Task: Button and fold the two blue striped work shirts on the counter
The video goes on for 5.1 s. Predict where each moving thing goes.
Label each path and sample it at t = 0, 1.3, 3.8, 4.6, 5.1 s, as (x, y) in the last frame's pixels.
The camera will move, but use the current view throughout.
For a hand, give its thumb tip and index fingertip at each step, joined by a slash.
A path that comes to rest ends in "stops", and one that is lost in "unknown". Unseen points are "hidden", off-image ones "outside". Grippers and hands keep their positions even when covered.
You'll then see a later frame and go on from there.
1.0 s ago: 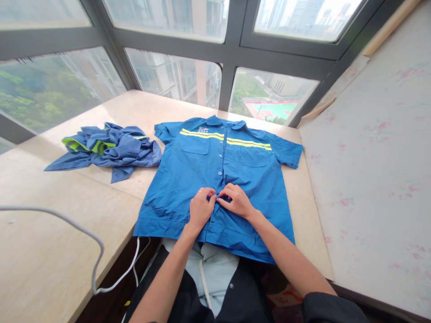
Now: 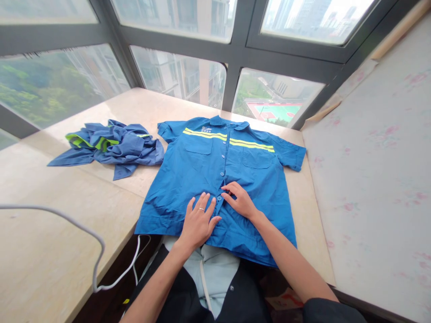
left hand: (218, 216)/(217, 200) (155, 161)/(152, 161) (163, 121)/(159, 124) (206, 135)/(209, 130) (233, 177)/(227, 184)
right hand: (223, 194)/(220, 190) (249, 185)/(253, 175) (250, 192)/(253, 181) stops

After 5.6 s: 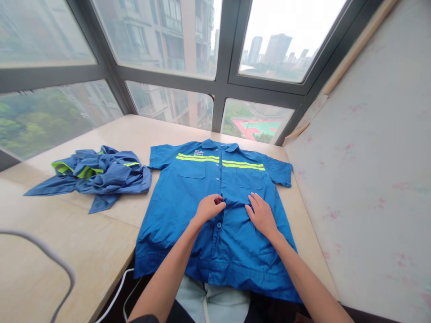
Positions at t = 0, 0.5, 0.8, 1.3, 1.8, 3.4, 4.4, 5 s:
left hand: (223, 204)/(224, 202) (220, 206)/(225, 205) (223, 202)/(226, 204) (220, 203)/(223, 206) (220, 203)/(221, 207) (219, 204)/(218, 206) (220, 203)/(217, 203) (222, 203)/(216, 197)
right hand: (246, 206)/(247, 196) (247, 205)/(247, 196) (246, 204)/(247, 196) (230, 180)/(219, 175) (224, 173)/(222, 176) (227, 150)/(226, 147) (225, 200)/(214, 200) (220, 197)/(219, 199)

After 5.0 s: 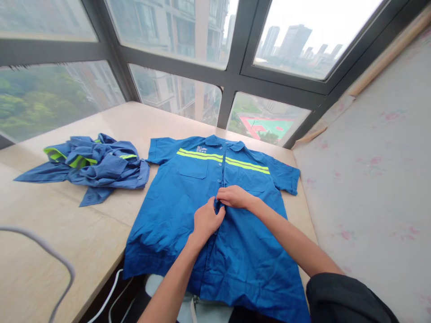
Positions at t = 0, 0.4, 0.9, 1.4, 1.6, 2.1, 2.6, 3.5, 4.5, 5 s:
left hand: (222, 207)/(217, 199) (218, 205)/(218, 203) (213, 201)/(219, 205) (218, 200)/(217, 204) (217, 199)/(217, 203) (219, 198)/(219, 201) (221, 203)/(219, 202) (216, 203)/(220, 199) stops

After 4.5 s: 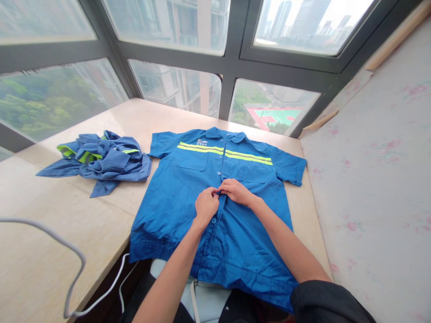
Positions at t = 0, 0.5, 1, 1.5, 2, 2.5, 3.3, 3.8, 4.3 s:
left hand: (217, 195)/(220, 192) (217, 195)/(220, 191) (217, 195)/(220, 192) (216, 193)/(218, 190) (215, 193)/(218, 191) (218, 188)/(217, 191) (215, 201)/(216, 190) (214, 208)/(213, 190) (212, 213)/(211, 193)
right hand: (221, 192)/(217, 193) (221, 191)/(218, 192) (222, 190)/(222, 187) (221, 194)/(221, 195) (219, 195)/(220, 195) (219, 195)/(220, 195) (220, 189)/(219, 192) (222, 185)/(224, 174) (218, 195)/(222, 179)

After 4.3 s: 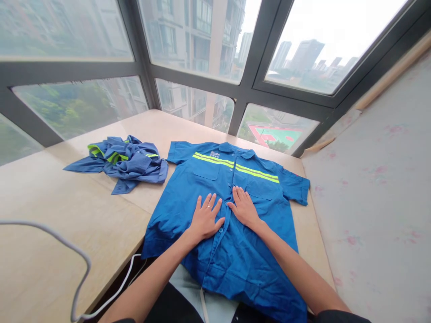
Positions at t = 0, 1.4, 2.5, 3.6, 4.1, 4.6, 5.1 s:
left hand: (223, 219)/(222, 200) (223, 218)/(221, 200) (222, 217)/(220, 200) (227, 184)/(229, 185) (228, 182)/(228, 180) (228, 181)/(227, 180) (231, 185)/(229, 179)
right hand: (228, 203)/(232, 188) (233, 185)/(231, 187) (236, 189)/(233, 189) (232, 182)/(230, 185) (233, 182)/(229, 182) stops

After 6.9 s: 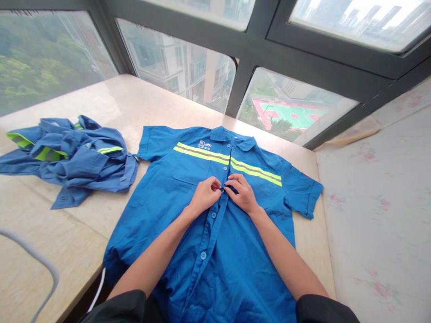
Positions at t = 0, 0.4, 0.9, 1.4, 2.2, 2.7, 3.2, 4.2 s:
left hand: (218, 191)/(221, 188) (219, 188)/(219, 183) (218, 187)/(215, 184) (217, 188)/(221, 184) (218, 185)/(222, 184) (219, 190)/(220, 177) (217, 193)/(212, 175) (183, 201)/(181, 184)
right hand: (226, 187)/(223, 185) (223, 191)/(224, 189) (221, 192)/(221, 191) (221, 191)/(221, 190) (222, 187)/(222, 188) (226, 183)/(229, 172) stops

